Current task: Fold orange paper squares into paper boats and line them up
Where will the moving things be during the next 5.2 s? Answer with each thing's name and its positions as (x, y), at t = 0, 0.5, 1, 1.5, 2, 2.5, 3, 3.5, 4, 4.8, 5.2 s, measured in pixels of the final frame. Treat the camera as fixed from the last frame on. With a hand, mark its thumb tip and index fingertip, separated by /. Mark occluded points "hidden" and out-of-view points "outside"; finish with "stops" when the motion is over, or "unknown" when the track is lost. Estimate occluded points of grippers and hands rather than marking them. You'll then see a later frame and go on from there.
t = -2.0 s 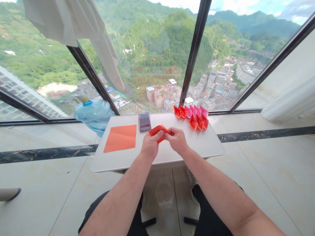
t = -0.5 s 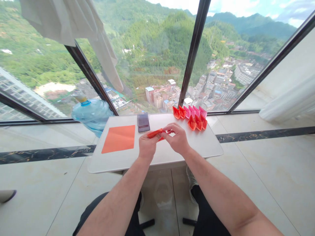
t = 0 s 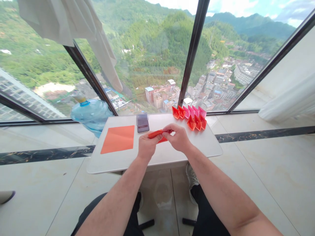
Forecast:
folded orange paper: (158, 135) (160, 137) (162, 139) (158, 136) (161, 145) (164, 138) (165, 135) (164, 134) stops
left hand: (165, 134)/(163, 132) (167, 137)/(165, 133) (168, 138)/(166, 135) (164, 134)/(161, 131) (165, 145)/(161, 134) (161, 139)/(160, 133) (159, 137)/(157, 134) (157, 135)/(155, 133) (158, 134)/(156, 131) (156, 134)/(154, 133) (156, 134)/(153, 133)
right hand: (164, 133)/(163, 133) (164, 132)/(164, 132) (164, 131)/(166, 134) (163, 133)/(165, 135) (163, 141)/(162, 133) (168, 137)/(169, 130) (170, 135)/(171, 131) (169, 137)/(170, 134) (170, 135)/(166, 131) (171, 134)/(167, 132) (172, 134)/(169, 134)

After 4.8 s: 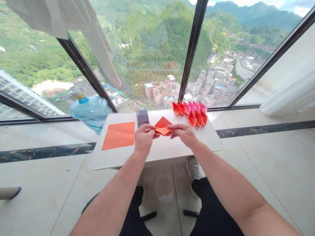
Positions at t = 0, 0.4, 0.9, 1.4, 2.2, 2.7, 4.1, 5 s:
left hand: (157, 130)/(154, 129) (157, 130)/(154, 129) (158, 128)/(152, 125) (166, 131)/(164, 128) (166, 131)/(165, 129) (169, 133)/(166, 129) (159, 128)/(155, 134) (163, 130)/(161, 129)
right hand: (172, 129)/(167, 128) (172, 130)/(170, 130) (172, 130)/(169, 130) (169, 132)/(167, 131) (167, 131)/(168, 132) (166, 131)/(167, 132) (166, 133)/(165, 133) (166, 128)/(168, 134)

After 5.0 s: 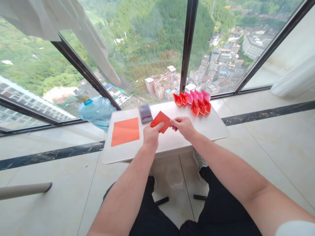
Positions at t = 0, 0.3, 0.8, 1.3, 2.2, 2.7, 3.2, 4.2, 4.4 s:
folded orange paper: (161, 122) (162, 118) (169, 121) (171, 124) (169, 127) (169, 126) (168, 125) stops
right hand: (168, 120)/(170, 126) (164, 122)/(164, 123) (171, 122)/(170, 124) (171, 126)/(171, 126) (173, 125)/(169, 122) (176, 124)/(173, 124) (173, 123)/(170, 118) (173, 118)/(172, 120) (173, 118)/(172, 120)

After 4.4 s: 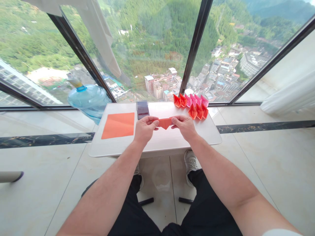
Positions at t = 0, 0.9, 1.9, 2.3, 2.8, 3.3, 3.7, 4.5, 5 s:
folded orange paper: (165, 123) (166, 124) (165, 127) (166, 132) (165, 130) (166, 127) (163, 128) (164, 124) (165, 122)
left hand: (160, 121)/(158, 120) (161, 121)/(159, 121) (161, 123)/(159, 125) (164, 128)/(162, 131) (162, 127)/(161, 130) (161, 124)/(159, 128) (161, 125)/(161, 130) (168, 132)/(166, 119) (163, 128)/(165, 118)
right hand: (171, 118)/(170, 120) (170, 121)/(171, 122) (168, 123)/(169, 125) (164, 127)/(165, 129) (166, 126)/(167, 129) (170, 122)/(171, 125) (169, 123)/(171, 125) (164, 127)/(163, 122) (167, 123)/(167, 125)

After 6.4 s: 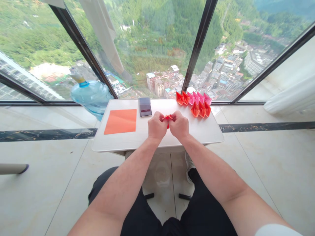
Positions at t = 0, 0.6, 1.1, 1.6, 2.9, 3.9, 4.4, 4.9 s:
folded orange paper: (168, 119) (167, 117) (161, 117) (161, 119) (161, 121) (159, 121) (164, 120) (166, 116)
left hand: (166, 118)/(164, 120) (166, 119)/(164, 108) (162, 121)/(164, 113) (164, 122)/(165, 113) (159, 112)/(165, 113) (154, 107)/(165, 111) (162, 113)/(166, 115) (169, 119)/(166, 113)
right hand: (171, 118)/(171, 118) (170, 117)/(171, 114) (167, 117)/(167, 115) (166, 118)/(167, 118) (166, 125)/(167, 122) (165, 123)/(166, 122) (168, 118)/(169, 117) (167, 118)/(169, 117)

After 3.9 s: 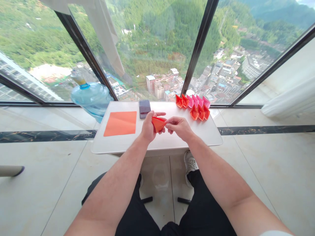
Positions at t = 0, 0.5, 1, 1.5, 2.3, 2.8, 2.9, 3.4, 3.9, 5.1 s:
folded orange paper: (158, 124) (163, 122) (165, 119) (165, 120) (168, 124) (166, 120) (167, 121) (168, 118) (167, 120) (162, 125)
left hand: (154, 110)/(165, 114) (162, 116)/(166, 117) (169, 122)/(166, 115) (170, 124)/(168, 122) (169, 123)/(168, 123) (170, 127)/(169, 125) (170, 127)/(169, 125) (172, 125)/(169, 126) (171, 125)/(167, 128) (162, 117)/(159, 120)
right hand: (165, 125)/(166, 125) (168, 121)/(169, 120) (167, 121)/(168, 119) (167, 120)/(169, 120) (167, 120)/(170, 121) (168, 119)/(169, 120) (167, 120)/(169, 121) (168, 120)/(170, 121) (166, 123)/(168, 125) (164, 126)/(168, 132)

